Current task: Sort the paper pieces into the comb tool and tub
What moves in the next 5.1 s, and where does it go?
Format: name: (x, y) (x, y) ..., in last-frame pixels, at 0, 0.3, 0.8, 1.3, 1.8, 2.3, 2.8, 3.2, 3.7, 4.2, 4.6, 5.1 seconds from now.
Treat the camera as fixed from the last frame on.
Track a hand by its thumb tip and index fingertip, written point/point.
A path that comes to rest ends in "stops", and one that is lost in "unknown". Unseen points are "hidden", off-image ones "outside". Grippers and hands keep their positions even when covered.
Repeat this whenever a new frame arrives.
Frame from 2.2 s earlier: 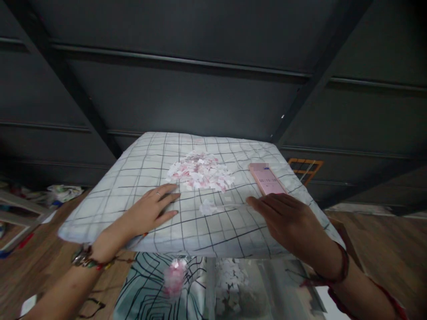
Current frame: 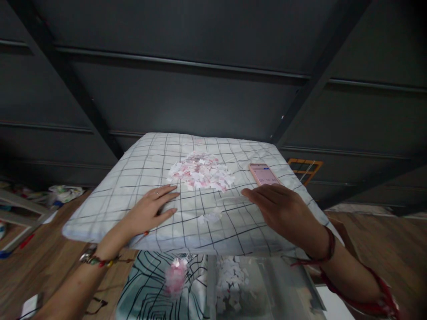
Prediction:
translucent slotted plastic comb tool: (234, 204) (241, 209) (248, 207) (250, 212) (249, 207) (240, 199) (239, 206) (238, 198) (249, 193) (237, 207) (221, 206) (219, 215)
right hand: (262, 197)/(242, 197) (277, 208)/(253, 208) (284, 209)/(260, 208) (283, 212)/(260, 213) (283, 206)/(260, 204) (267, 194)/(249, 193) (271, 201)/(249, 200) (266, 197)/(247, 196) (272, 192)/(257, 189) (263, 208)/(243, 205) (238, 198)/(231, 203) (234, 203)/(228, 210)

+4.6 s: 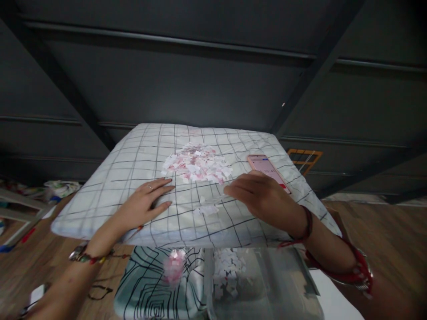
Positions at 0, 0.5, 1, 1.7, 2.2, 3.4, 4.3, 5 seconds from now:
translucent slotted plastic comb tool: (216, 199) (214, 209) (215, 193) (227, 204) (245, 222) (264, 237) (255, 279) (250, 264)
small bunch of white paper pieces: (207, 210) (209, 213) (219, 216) (218, 217) (230, 234) (237, 258) hidden hidden
right hand: (233, 191)/(227, 196) (229, 196)/(223, 204) (234, 181)/(225, 186) (242, 192)/(234, 198) (262, 206)/(251, 216) (287, 229)/(275, 237) (256, 302)/(238, 297) (296, 272)/(256, 268)

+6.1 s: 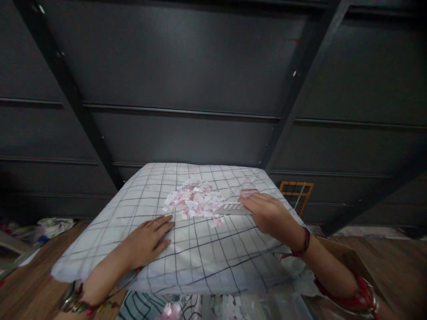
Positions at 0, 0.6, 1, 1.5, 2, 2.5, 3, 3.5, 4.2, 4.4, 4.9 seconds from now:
translucent slotted plastic comb tool: (235, 207) (239, 213) (236, 212) (235, 222) (239, 227) (240, 223) (240, 220) (239, 232) (226, 236) (230, 244) (254, 264)
few white paper scraps: (214, 223) (214, 223) (214, 223) (216, 226) (216, 236) (216, 237) (216, 237) (214, 238) (210, 245) (216, 252) (233, 272)
left hand: (167, 240)/(174, 225) (195, 247)/(203, 241) (194, 247)/(202, 241) (194, 247)/(201, 242) (194, 246)/(202, 241) (194, 246)/(202, 240) (194, 247)/(202, 241) (195, 246)/(202, 240) (189, 235)/(198, 229) (190, 237)/(198, 232) (191, 237)/(198, 232)
right hand: (253, 206)/(238, 205) (259, 210)/(244, 209) (256, 212)/(241, 214) (261, 219)/(244, 220) (269, 222)/(250, 223) (270, 220)/(251, 220) (266, 221)/(248, 219) (269, 231)/(248, 229) (246, 234)/(230, 238) (252, 234)/(240, 244) (284, 247)/(265, 257)

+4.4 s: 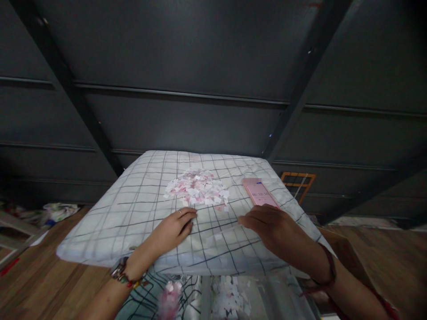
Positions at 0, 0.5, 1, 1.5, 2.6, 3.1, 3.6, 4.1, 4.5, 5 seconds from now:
translucent slotted plastic comb tool: (230, 229) (254, 249) (265, 252) (260, 238) (248, 206) (249, 212) (261, 234) (258, 223) (238, 207) (230, 215)
few white paper scraps: (216, 237) (233, 256) (236, 264) (236, 265) hidden hidden hidden hidden hidden hidden
pink paper piece: (221, 208) (221, 208) (221, 208) (221, 208) (221, 208) (221, 208) (221, 208) (221, 208) (221, 208) (215, 218)
right hand: (253, 221)/(241, 230) (286, 233)/(265, 243) (301, 243)/(275, 246) (286, 228)/(264, 230) (270, 206)/(256, 207) (277, 209)/(260, 210) (294, 230)/(269, 230) (288, 223)/(265, 220) (262, 209)/(246, 209) (258, 214)/(240, 213)

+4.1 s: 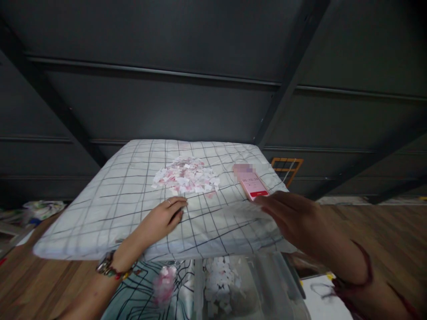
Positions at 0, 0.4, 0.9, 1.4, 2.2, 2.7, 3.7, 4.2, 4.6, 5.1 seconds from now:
translucent slotted plastic comb tool: (246, 208) (226, 194) (218, 203) (200, 211) (158, 246) (171, 240) (199, 170) (208, 174) (212, 173) (210, 184)
pink paper piece: (209, 196) (209, 196) (204, 206) (193, 215) (163, 248) hidden hidden hidden hidden hidden
left hand: (182, 211)/(188, 207) (182, 211)/(189, 207) (181, 212)/(189, 207) (167, 205)/(173, 201) (152, 209)/(150, 198) (151, 210)/(150, 199) (147, 159)/(150, 159) (155, 162)/(159, 165) (159, 164)/(162, 167) (170, 170)/(170, 178)
right hand: (274, 206)/(252, 204) (250, 195)/(235, 195) (246, 199)/(228, 199) (223, 209)/(209, 213) (183, 248)/(168, 259) (194, 236)/(179, 236) (219, 166)/(204, 165) (227, 166)/(214, 168) (229, 165)/(217, 169) (226, 171)/(217, 175)

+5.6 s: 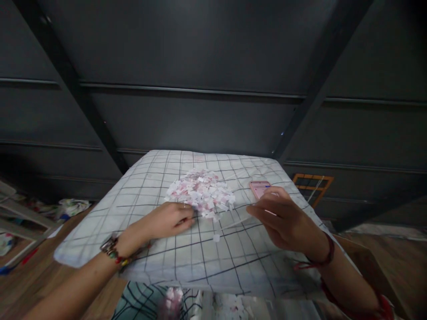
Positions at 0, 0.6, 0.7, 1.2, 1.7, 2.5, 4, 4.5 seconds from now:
translucent slotted plastic comb tool: (239, 220) (239, 209) (242, 208) (239, 209) (239, 214) (241, 228) (249, 216) (236, 224)
left hand: (195, 219)/(187, 229) (188, 220)/(181, 228) stops
right hand: (264, 215)/(241, 213) (267, 210)/(248, 206) (267, 208)/(250, 205) (267, 213)/(249, 207) (265, 214)/(248, 211) (271, 227)/(251, 225) (276, 219)/(256, 212) (265, 226)/(242, 222)

